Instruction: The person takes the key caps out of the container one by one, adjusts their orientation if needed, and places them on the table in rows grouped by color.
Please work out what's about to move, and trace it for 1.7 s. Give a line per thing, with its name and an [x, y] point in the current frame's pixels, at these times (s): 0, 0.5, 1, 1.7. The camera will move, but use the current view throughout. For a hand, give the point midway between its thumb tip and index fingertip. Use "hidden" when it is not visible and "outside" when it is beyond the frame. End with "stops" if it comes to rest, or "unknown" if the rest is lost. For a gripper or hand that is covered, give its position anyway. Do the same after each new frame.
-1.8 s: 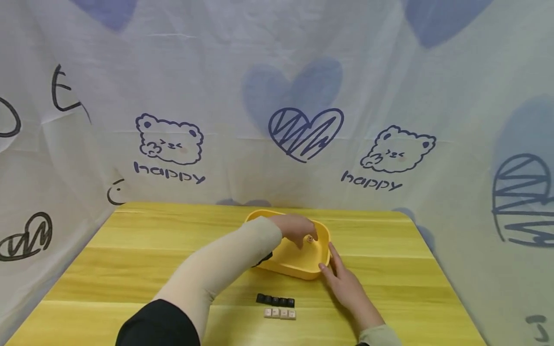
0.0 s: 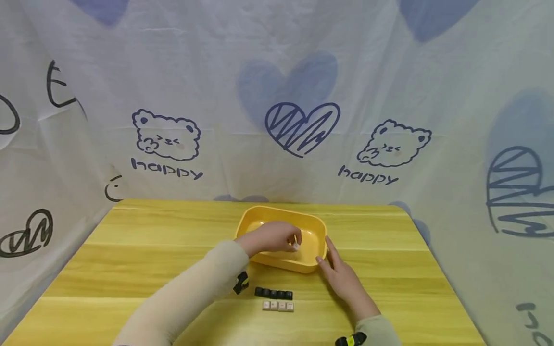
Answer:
white key cap: [295, 246] [280, 247] [266, 261] [254, 296]
left hand: [294, 246] [281, 244] [267, 257] [254, 291]

